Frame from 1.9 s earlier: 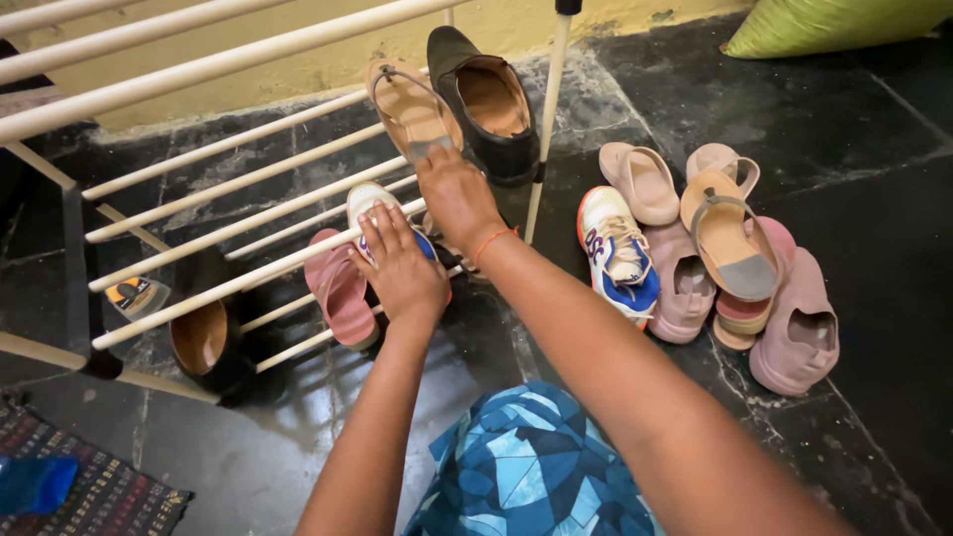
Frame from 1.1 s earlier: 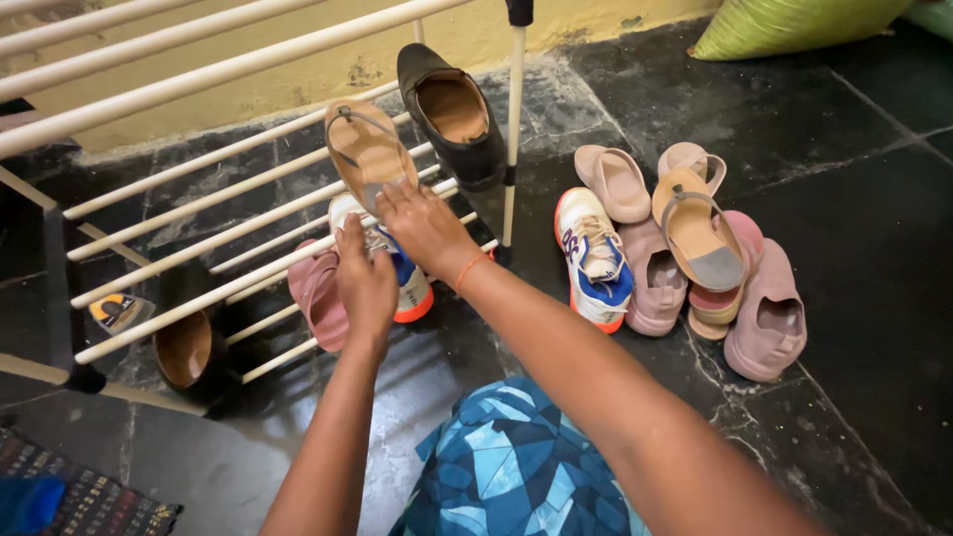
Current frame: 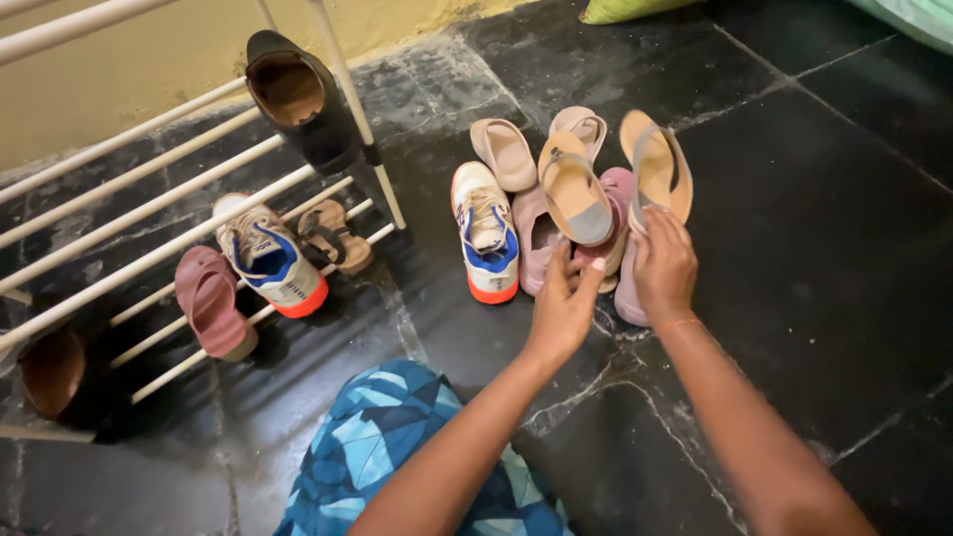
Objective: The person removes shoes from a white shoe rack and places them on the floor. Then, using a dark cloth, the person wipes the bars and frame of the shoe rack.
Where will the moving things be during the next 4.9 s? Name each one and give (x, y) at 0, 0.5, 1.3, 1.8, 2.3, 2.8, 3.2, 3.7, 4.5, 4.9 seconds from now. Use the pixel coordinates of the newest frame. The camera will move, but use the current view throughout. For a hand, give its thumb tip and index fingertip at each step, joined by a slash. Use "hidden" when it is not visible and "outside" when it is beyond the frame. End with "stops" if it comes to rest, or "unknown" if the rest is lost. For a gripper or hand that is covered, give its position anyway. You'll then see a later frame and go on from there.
tan flip-flop with grey straps: (657, 171) (666, 200) (652, 205) stops
black loafer: (299, 101) (299, 101) (294, 94) (303, 160) (569, 189) (485, 182) (427, 148) (417, 176) (421, 190) (421, 190)
left hand: (599, 265)/(563, 239) (556, 283)/(528, 252) (302, 171)/(330, 168) (333, 232)/(350, 215) (597, 259)/(548, 249) (500, 236)/(486, 224) (404, 219)/(426, 209) (400, 221)/(429, 213) (224, 336)/(251, 332) (117, 414)/(157, 395)
right hand: (640, 238)/(643, 215) (626, 228)/(632, 206) (335, 154)/(324, 130) (356, 245)/(341, 203) (592, 269)/(590, 246) (503, 243)/(502, 228) (429, 214)/(432, 195) (414, 229)/(418, 227) (272, 346)/(283, 330) (115, 427)/(105, 401)

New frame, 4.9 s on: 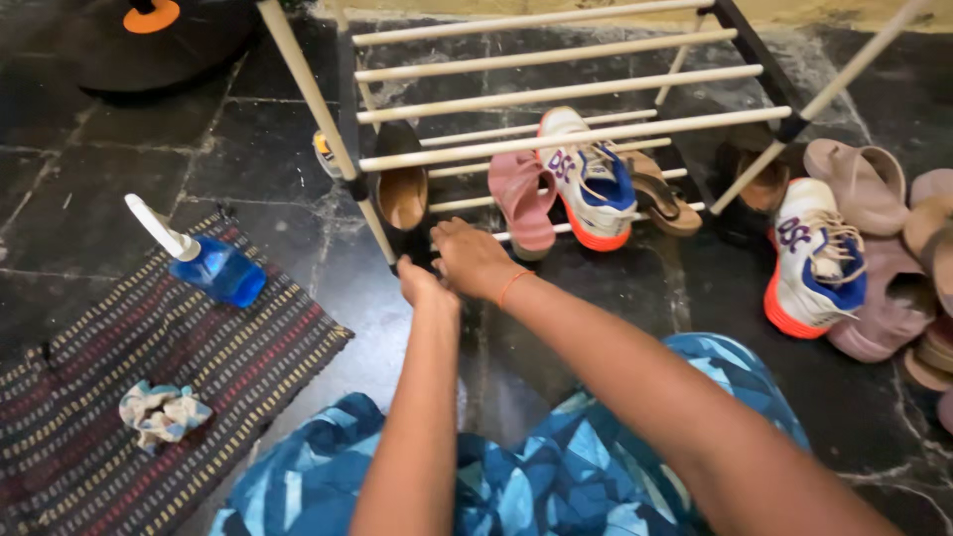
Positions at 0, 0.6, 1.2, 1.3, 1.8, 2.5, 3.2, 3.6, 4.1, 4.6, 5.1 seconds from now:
black loafer: (401, 189) (402, 186) (441, 213) (479, 219) (865, 238) (848, 147) (827, 156) stops
white, blue and orange sneaker: (585, 179) (585, 179) (585, 179) (585, 179) (585, 179) (585, 179) (585, 179) (574, 167) (575, 180) (609, 213) (819, 230)
left hand: (402, 254)/(424, 253) (399, 252)/(427, 233) (430, 220)/(457, 198) (475, 229)/(507, 210) (859, 272)/(888, 279) (846, 189)/(834, 222) (637, 233)/(634, 236) (553, 253)/(552, 256) (559, 239)/(579, 236) (607, 247)/(631, 243) (860, 281)/(901, 295)
right hand: (437, 266)/(438, 242) (407, 239)/(406, 224) (448, 250)/(444, 249) (489, 267)/(487, 259) (867, 305)/(857, 272) (822, 196)/(819, 164) (711, 175)/(714, 178) (579, 234)/(592, 187) (599, 228)/(594, 212) (643, 253)/(634, 234) (914, 312)/(903, 270)

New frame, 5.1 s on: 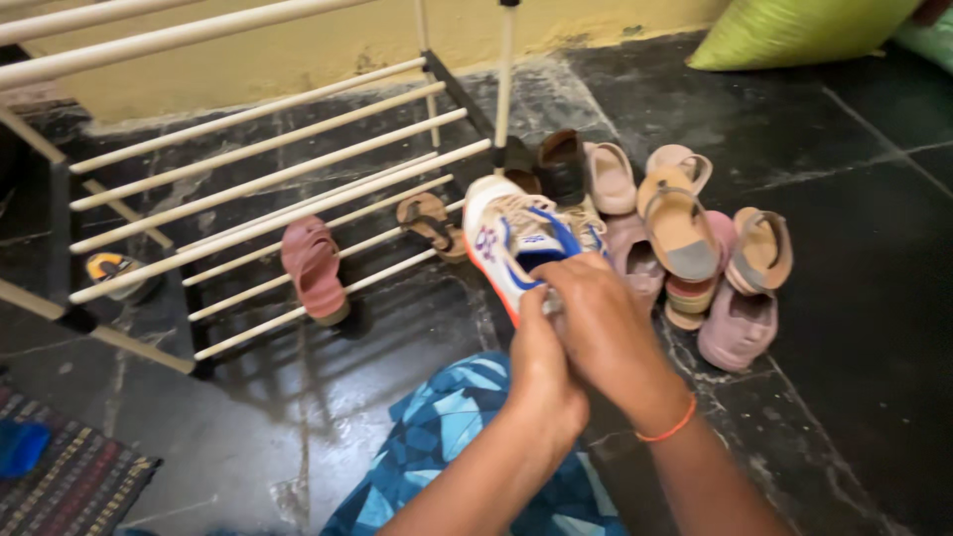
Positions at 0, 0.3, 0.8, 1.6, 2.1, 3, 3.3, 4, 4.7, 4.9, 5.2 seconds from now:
white, blue and orange sneaker: (518, 246) (620, 210) (619, 194) stops
pink cross-strap sandal: (314, 270) (314, 270) (314, 270) (307, 270) (312, 266) (625, 202) (734, 195) (709, 211) stops
small brown sandal with black straps: (433, 226) (433, 226) (433, 226) (433, 226) (433, 226) (433, 226) (433, 226) (433, 226) (427, 218) (451, 238) (559, 241)
left hand: (536, 286)/(578, 285) (634, 257)/(645, 265) (566, 257)/(576, 265) (294, 347)/(308, 342) (299, 331)/(328, 315) (663, 296)/(647, 268) (740, 309)/(704, 288) (476, 249)/(482, 250) (424, 266)/(433, 262) (458, 270)/(467, 270) (553, 281)/(548, 272)
right hand: (555, 307)/(537, 276) (637, 256)/(629, 226) (597, 238)/(604, 196) (315, 331)/(334, 279) (319, 315)/(328, 284) (628, 273)/(655, 241) (701, 252)/(729, 233) (598, 230)/(602, 216) (449, 267)/(441, 247) (487, 289)/(481, 267) (593, 335)/(592, 313)

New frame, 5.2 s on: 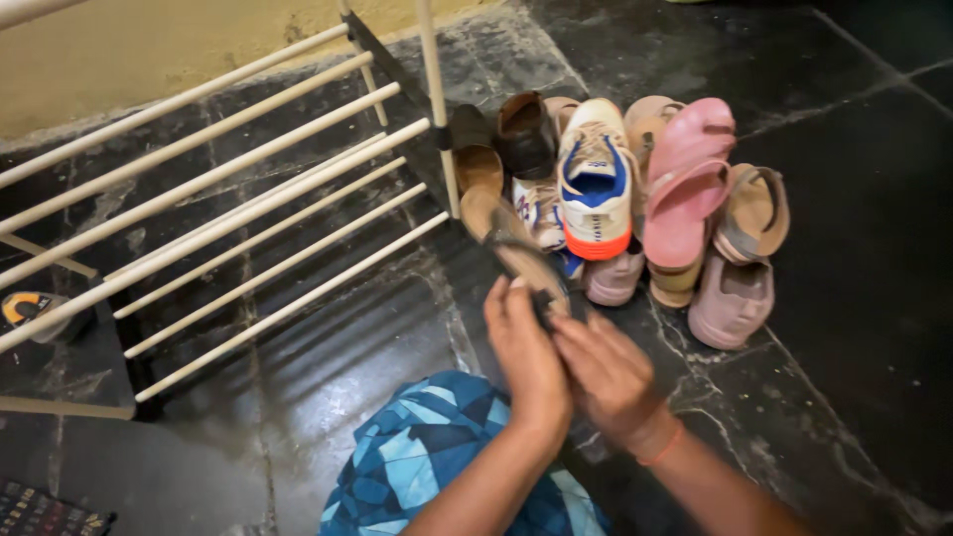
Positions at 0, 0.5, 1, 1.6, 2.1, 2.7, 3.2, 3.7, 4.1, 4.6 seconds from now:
small brown sandal with black straps: (514, 250) (643, 150) (637, 148) hidden hidden hidden hidden hidden hidden hidden
left hand: (516, 292)/(513, 277) (639, 221)/(620, 200) (538, 249)/(532, 231) (89, 421)/(123, 425) outside outside outside outside outside outside
right hand: (563, 353)/(559, 329) (618, 227)/(613, 181) (554, 229)/(552, 207) (125, 452)/(135, 431) outside outside outside outside outside outside

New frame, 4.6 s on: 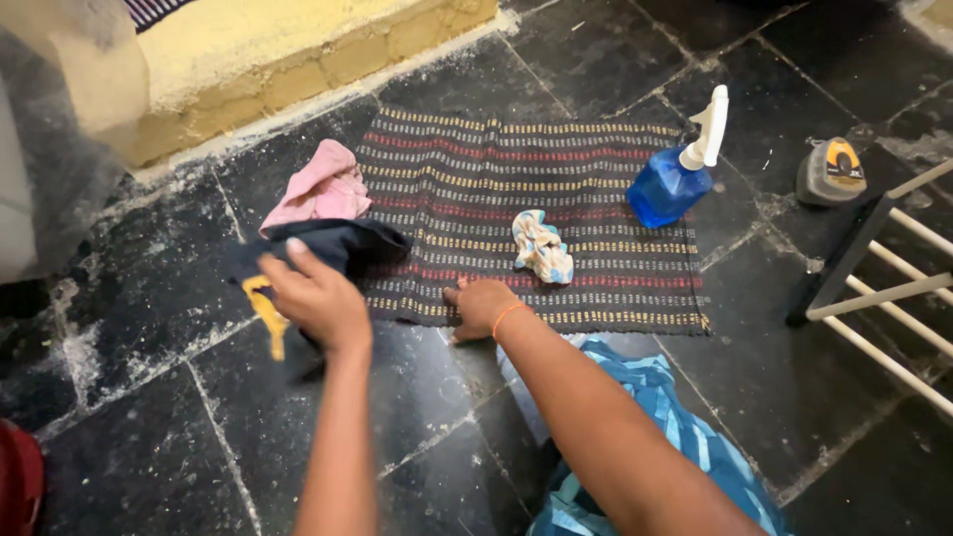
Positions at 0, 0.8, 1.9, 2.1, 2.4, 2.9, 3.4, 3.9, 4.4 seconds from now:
dark navy cloth with yellow trim: (310, 275) (558, 292) hidden hidden hidden hidden hidden hidden hidden
left hand: (295, 243)/(300, 267) (430, 178)/(485, 192) outside unknown
right hand: (454, 342)/(447, 293) (628, 242)/(623, 201) unknown

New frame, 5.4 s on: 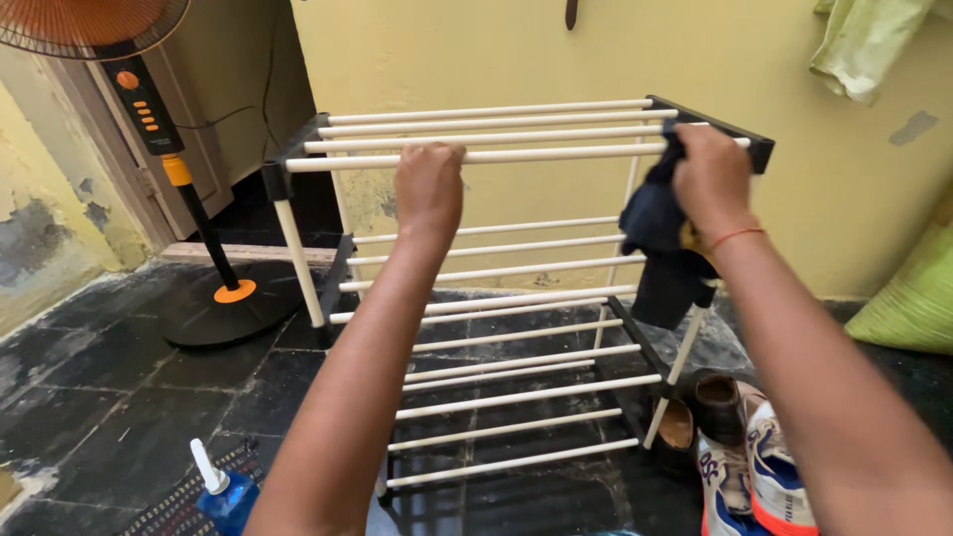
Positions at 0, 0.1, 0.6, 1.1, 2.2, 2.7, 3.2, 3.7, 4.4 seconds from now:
dark navy cloth with yellow trim: (666, 238) (639, 229) (532, 256) (516, 251) (703, 273) (795, 275) (716, 316) (703, 256) (691, 315)
left hand: (450, 154)/(460, 157) (451, 156)/(457, 160) (446, 164)/(455, 161) (450, 175)/(458, 149) (662, 153)/(666, 134) (667, 148)/(675, 133) stops
right hand: (690, 148)/(676, 131) (650, 147)/(633, 131) (524, 172)/(512, 145) (506, 168)/(490, 148) (731, 211)/(745, 192) (759, 186)/(752, 152) (731, 189)/(732, 172) (737, 184)/(739, 150) (721, 207)/(714, 195)

